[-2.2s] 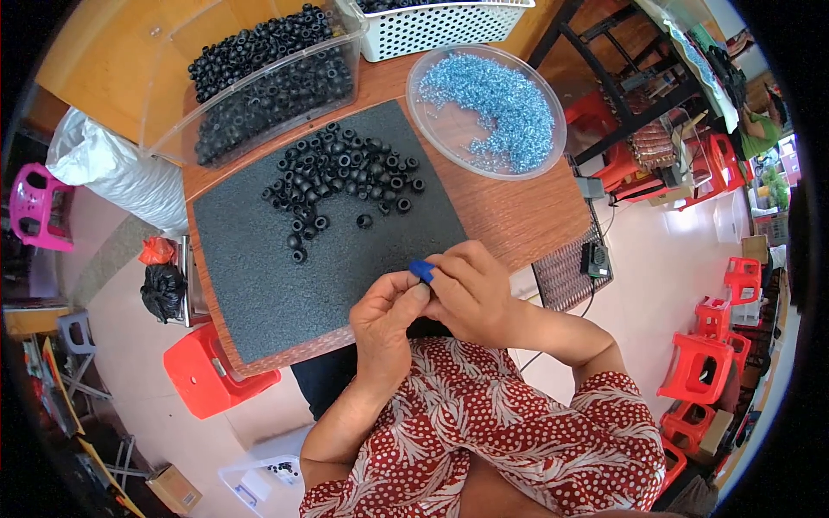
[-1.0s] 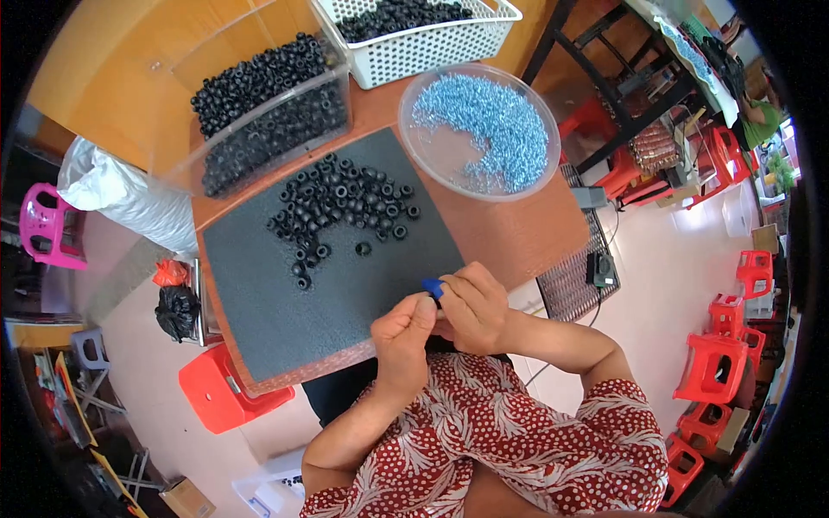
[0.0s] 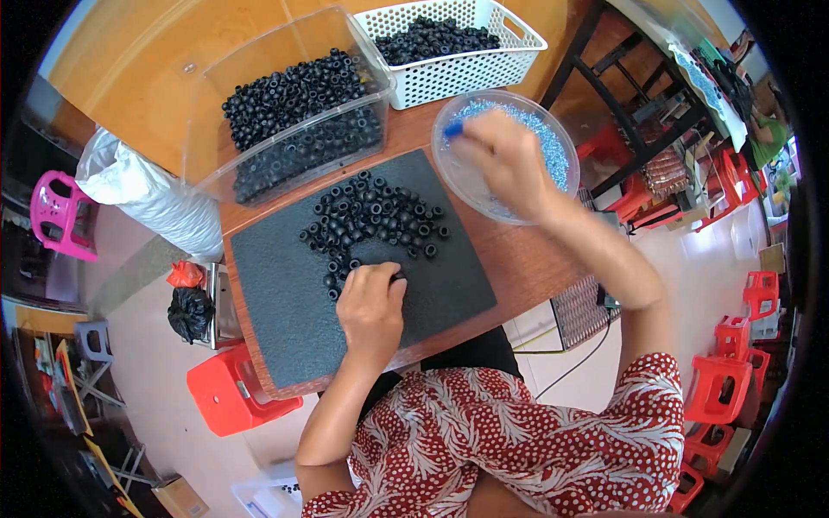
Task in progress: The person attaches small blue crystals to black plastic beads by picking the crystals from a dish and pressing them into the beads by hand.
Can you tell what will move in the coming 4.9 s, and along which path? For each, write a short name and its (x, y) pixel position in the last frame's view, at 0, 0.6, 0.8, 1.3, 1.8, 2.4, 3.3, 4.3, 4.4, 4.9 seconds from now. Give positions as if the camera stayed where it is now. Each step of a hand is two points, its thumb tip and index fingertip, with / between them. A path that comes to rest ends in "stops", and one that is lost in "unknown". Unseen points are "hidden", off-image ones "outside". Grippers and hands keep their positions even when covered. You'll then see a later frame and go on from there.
black plastic bead: (398, 277) (405, 302) (404, 308) (413, 318) (411, 314) (412, 312) (411, 312) (401, 317) (401, 316) (394, 313)
left hand: (398, 285)/(393, 270) (402, 304)/(400, 290) (402, 308)/(403, 294) (411, 319)/(414, 304) (416, 318)/(417, 302) (412, 313)/(413, 303) (410, 316)/(413, 299) (403, 319)/(403, 304) (400, 318)/(401, 303) (396, 316)/(399, 300)
right hand: (459, 148)/(464, 141) (424, 303)/(425, 293) (424, 312)/(425, 300) (427, 322)/(429, 311) (445, 290)/(449, 278) (489, 194)/(495, 188) (437, 306)/(444, 294) (436, 264)/(437, 253) (429, 265)/(425, 255) (427, 273)/(418, 266)

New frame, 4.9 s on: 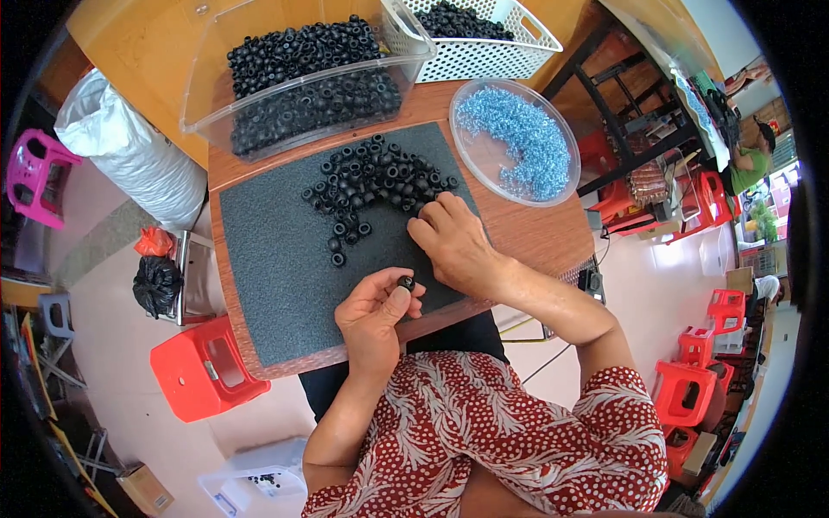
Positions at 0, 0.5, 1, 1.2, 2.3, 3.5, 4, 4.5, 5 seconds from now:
black plastic bead: (405, 282) (410, 283) (421, 284) (430, 285) (441, 288) hidden (470, 282) hidden hidden
left hand: (405, 286)/(407, 270) (410, 288)/(408, 270) (422, 287)/(418, 273) (427, 288)/(426, 277) (441, 295)/(438, 276) (454, 281)/(458, 278) (456, 278)/(469, 278) (454, 279)/(464, 274) (424, 281)/(419, 268)
right hand: (432, 247)/(426, 237) (430, 284)/(440, 273) (438, 277)/(447, 270) (443, 277)/(455, 269) (458, 289)/(460, 275) (459, 296)/(468, 265) (462, 291)/(478, 258) (460, 287)/(472, 262) (531, 133)/(547, 117)

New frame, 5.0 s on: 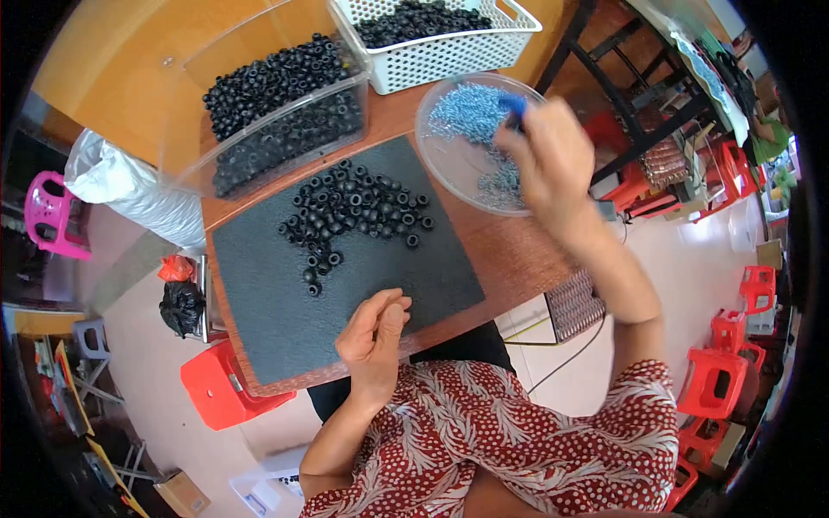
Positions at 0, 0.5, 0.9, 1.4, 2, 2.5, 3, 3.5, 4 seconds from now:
black plastic bead: (313, 289) (313, 289) (323, 291) (336, 294) (368, 309) (397, 304) (422, 299) (424, 300) (415, 295)
left hand: (397, 306)/(397, 291) (329, 295)/(297, 265) (353, 280)/(332, 244) (349, 300)/(325, 263) (364, 306)/(354, 278) (405, 301)/(412, 287) (422, 301)/(417, 288) (422, 303)/(419, 288) (416, 298)/(414, 280)
right hand: (500, 137)/(515, 117) (471, 42)/(470, 10) (412, 208)/(406, 194) (414, 239)/(408, 228) (389, 312)/(381, 292) (428, 307)/(424, 295) (495, 186)/(492, 179) (453, 156)/(453, 151) (465, 208)/(475, 198)

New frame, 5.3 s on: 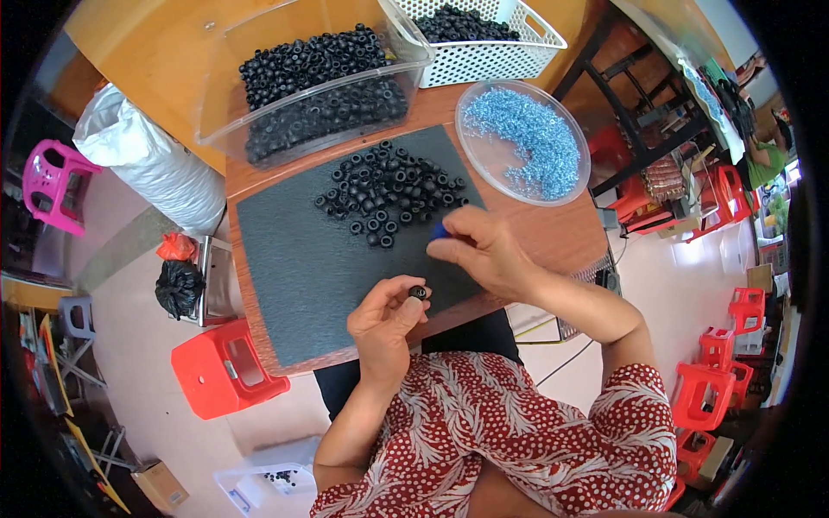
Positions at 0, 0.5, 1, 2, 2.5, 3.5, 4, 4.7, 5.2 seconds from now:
black plastic bead: (417, 293) (383, 293) (380, 289) (403, 286) (425, 291) (456, 284) (474, 276) (478, 278) (480, 280)
left hand: (420, 297)/(415, 280) (386, 297)/(381, 282) (382, 293)/(378, 277) (404, 293)/(404, 275) (426, 295)/(425, 278) (456, 284)/(456, 274) (465, 275)/(471, 274) (472, 266)/(479, 266) (471, 277)/(483, 276)
right hand: (433, 252)/(449, 248) (386, 214)/(375, 213) (374, 216)/(378, 211) (429, 279)/(426, 267) (446, 291)/(445, 279) (469, 284)/(479, 271) (481, 296)/(493, 264) (484, 285)/(492, 260) (482, 289)/(493, 258)

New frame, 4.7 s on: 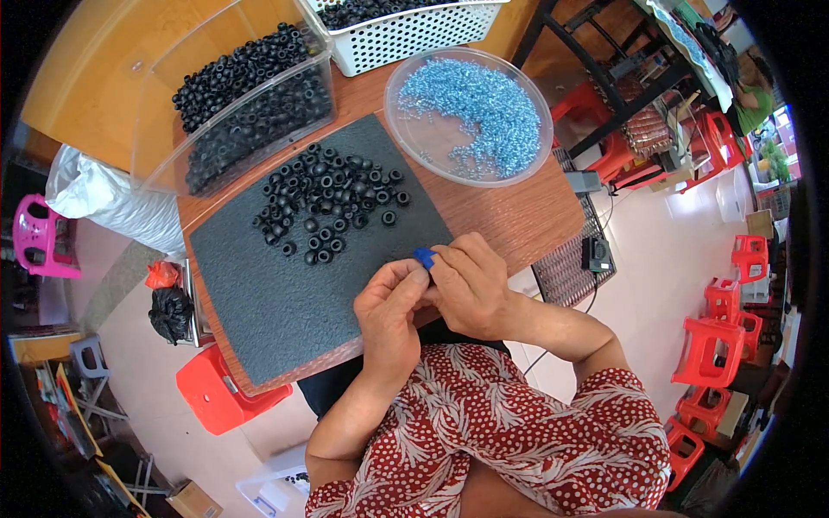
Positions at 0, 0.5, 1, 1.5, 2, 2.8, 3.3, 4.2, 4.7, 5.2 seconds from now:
black plastic bead: (289, 249) (289, 249) (289, 249) (289, 249) (289, 249) (306, 281) (317, 302) (350, 292) (373, 286) (379, 295)
small blue crystal: hidden hidden hidden hidden hidden hidden hidden hidden (399, 231) (383, 295)
left hand: (413, 269)/(424, 267) (416, 280)/(434, 275) (411, 276)/(430, 274) (388, 294)/(402, 285) (288, 282)/(282, 268) (295, 270)/(293, 250) (328, 308)/(318, 293) (378, 301)/(366, 288) (371, 292)/(370, 271) (379, 299)/(375, 280)
right hand: (433, 286)/(435, 260) (432, 289)/(436, 259) (428, 292)/(425, 266) (440, 194)/(447, 177) outside (462, 154)/(459, 147) (440, 150)/(442, 144) (424, 124)/(427, 116) (417, 232)/(421, 215) (399, 300)/(409, 284)

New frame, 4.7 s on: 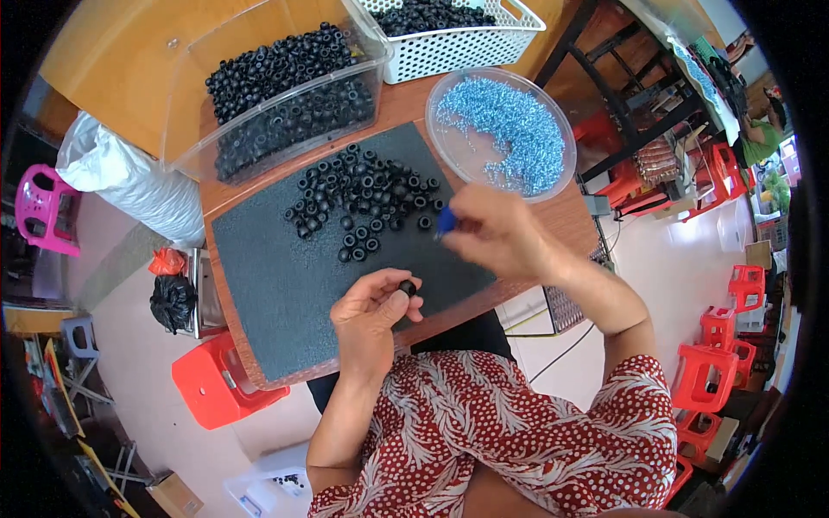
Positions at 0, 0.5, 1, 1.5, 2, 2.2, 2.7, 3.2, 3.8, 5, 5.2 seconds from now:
black plastic bead: (407, 287) (413, 296) (414, 302) (401, 299) (372, 295) (368, 293) (365, 294) (365, 294) (365, 293) (376, 292) (384, 288)
small blue crystal: (438, 237) (418, 297) hidden hidden hidden hidden hidden hidden hidden hidden hidden
left hand: (404, 293)/(403, 273) (412, 300)/(409, 282) (413, 307)/(413, 288) (401, 302)/(401, 289) (373, 299)/(375, 286) (368, 297)/(371, 285) (363, 297)/(368, 283) unknown
right hand: (455, 239)/(461, 224) (433, 303)/(444, 288) (424, 307)/(443, 296) (421, 285)/(439, 278) (410, 225)/(404, 217) (417, 230)/(411, 219) (410, 217)/(402, 212) (416, 222)/(408, 215) (411, 240)/(410, 234) (419, 278)/(412, 264) (404, 294)/(405, 280)

